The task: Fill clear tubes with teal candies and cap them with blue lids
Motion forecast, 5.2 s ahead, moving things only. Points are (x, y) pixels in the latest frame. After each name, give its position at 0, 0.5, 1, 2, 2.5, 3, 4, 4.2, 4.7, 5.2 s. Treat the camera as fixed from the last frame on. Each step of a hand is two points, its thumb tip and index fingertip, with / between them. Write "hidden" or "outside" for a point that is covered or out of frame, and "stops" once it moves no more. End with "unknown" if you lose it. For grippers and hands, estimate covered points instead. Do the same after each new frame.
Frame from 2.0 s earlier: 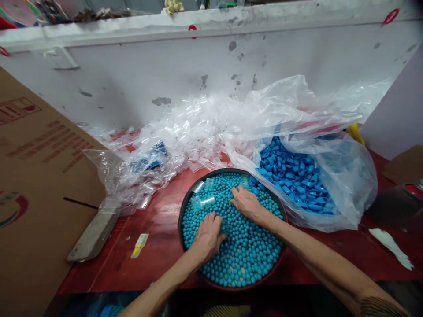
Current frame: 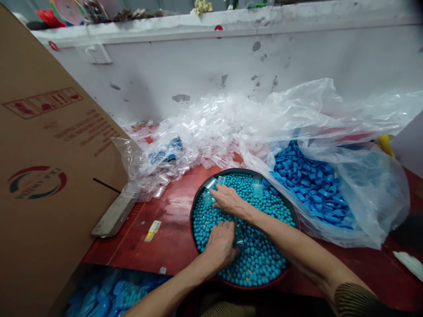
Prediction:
bunch of clear tubes: (237, 236) (236, 224) (245, 232) (239, 233) (235, 217) (236, 226) (235, 225) (239, 223) (241, 224) (242, 225)
left hand: (236, 250)/(236, 229) (237, 237)/(236, 217) (238, 242)/(244, 219) (232, 241)/(239, 220) (230, 230)/(236, 213) unknown
right hand: (216, 204)/(215, 197) (240, 212)/(232, 210) (252, 216)/(245, 217) (243, 212)/(239, 204) (240, 207)/(235, 205) (241, 215)/(237, 215) (247, 192)/(241, 192) (241, 207)/(235, 208) (242, 208)/(235, 212) (252, 209)/(246, 205)

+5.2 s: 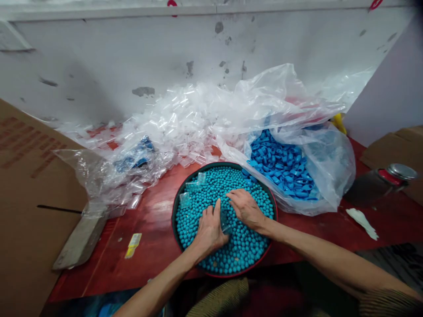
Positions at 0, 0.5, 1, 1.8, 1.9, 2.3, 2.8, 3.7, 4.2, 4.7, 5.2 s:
bunch of clear tubes: (225, 219) (220, 217) (223, 213) (222, 216) (222, 216) (223, 217) (218, 214) (219, 209) (220, 206) (223, 203) (225, 208)
left hand: (223, 232)/(219, 201) (222, 228)/(213, 197) (224, 222)/(213, 195) (230, 234)/(213, 196) (229, 234)/(214, 197) (229, 231)/(214, 197) (226, 226)/(212, 199) unknown
right hand: (232, 202)/(226, 199) (243, 186)/(241, 185) (239, 175)/(234, 180) (228, 224)/(231, 228) (229, 225)/(230, 229) (229, 212)/(230, 216) (218, 174)/(216, 177) (220, 190)/(212, 194) (209, 182)/(209, 184) (224, 177)/(216, 184) (226, 187)/(220, 184)

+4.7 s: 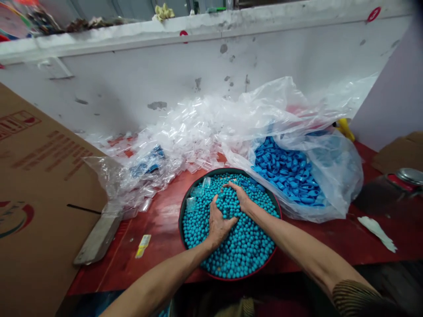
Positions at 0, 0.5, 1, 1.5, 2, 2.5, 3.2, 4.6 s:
bunch of clear tubes: (227, 207) (229, 212) (219, 223) (220, 222) (216, 226) (219, 219) stops
handful of blue lids: hidden hidden hidden hidden hidden (279, 179) (251, 198) (250, 199)
left hand: (234, 216)/(218, 196) (239, 221)/(220, 196) (232, 232)/(218, 204) (227, 240)/(215, 207) (220, 236)/(219, 220) (222, 233)/(222, 220) (225, 236)/(224, 229) (226, 232)/(225, 226)
right hand: (228, 182)/(221, 189) (230, 191)/(224, 189) (219, 209)/(215, 203) (240, 193)/(236, 187) (263, 178)/(262, 172) (272, 174)/(272, 172) (254, 184)/(247, 182) (262, 211)/(249, 206)

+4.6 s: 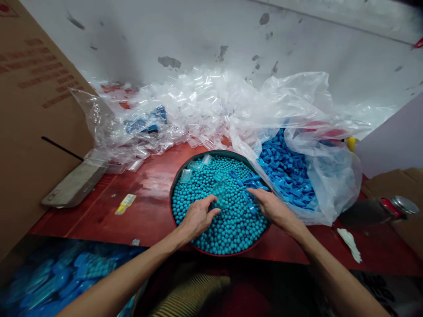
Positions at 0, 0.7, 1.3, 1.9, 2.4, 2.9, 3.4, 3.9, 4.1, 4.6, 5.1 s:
clear candy tube: hidden (215, 211) (215, 210) (216, 211) (215, 206) (219, 207) (215, 212) (171, 215) (143, 208) (135, 203) (135, 203)
blue lid: hidden (238, 193) (228, 197) (218, 202) (216, 195) (220, 194) (214, 200) (175, 201) (147, 199) (143, 193) (143, 193)
left hand: (219, 210)/(219, 204) (222, 206)/(221, 204) (222, 204)/(221, 201) (220, 204)/(222, 197) (219, 200)/(219, 189) (222, 200)/(225, 189) (219, 202)/(220, 199) (175, 201)/(176, 196) (145, 195)/(141, 186) (220, 204)/(219, 197) (221, 208)/(220, 202)
right hand: (259, 200)/(246, 192) (241, 196)/(242, 194) (236, 200)/(232, 200) (226, 208)/(222, 213) (230, 193)/(230, 183) (214, 224)/(223, 187) (212, 229)/(215, 195) (204, 231)/(203, 204) (235, 190)/(231, 189) (235, 181)/(237, 180) (243, 189)/(242, 191)

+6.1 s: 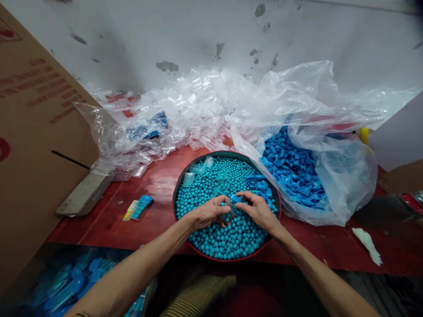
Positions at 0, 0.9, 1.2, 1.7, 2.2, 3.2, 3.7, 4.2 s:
blue lid: (237, 199) (231, 200) (233, 201) (240, 197) (241, 202) (234, 201) (230, 206) (230, 204)
left hand: (234, 209)/(232, 206) (229, 204)/(230, 193) (231, 205)/(233, 194) (226, 204)/(230, 198) (226, 206)/(228, 201) (228, 206)/(230, 198) (233, 209)/(233, 200) (231, 208)/(229, 196)
right hand: (237, 204)/(234, 198) (239, 205)/(232, 201) (242, 205)/(235, 201) (244, 200)/(242, 202) (240, 198)/(238, 203) (242, 205)/(236, 200) (238, 211)/(231, 211) (238, 201)/(233, 194)

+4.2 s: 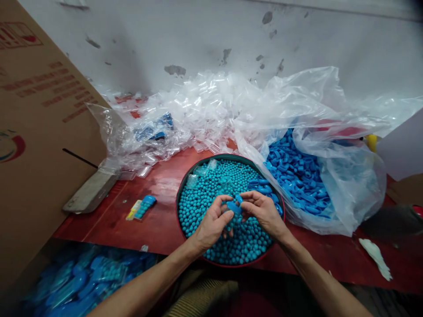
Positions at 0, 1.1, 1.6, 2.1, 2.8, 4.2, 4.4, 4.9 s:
clear candy tube: (231, 219) (231, 221) (228, 229) (146, 207) (159, 193) stops
blue lid: (233, 208) (232, 208) (226, 213) (153, 199) (155, 186) stops
left hand: (235, 213)/(233, 200) (238, 218)/(235, 206) (231, 217)/(232, 214) (155, 202)/(150, 191) (223, 205)/(223, 198) (231, 213)/(231, 198) (232, 211)/(231, 196) (231, 211)/(230, 193)
right hand: (241, 206)/(237, 198) (226, 235)/(230, 204) (223, 240)/(225, 209) (237, 214)/(233, 208) (243, 201)/(239, 198) (237, 202)/(229, 198) stops

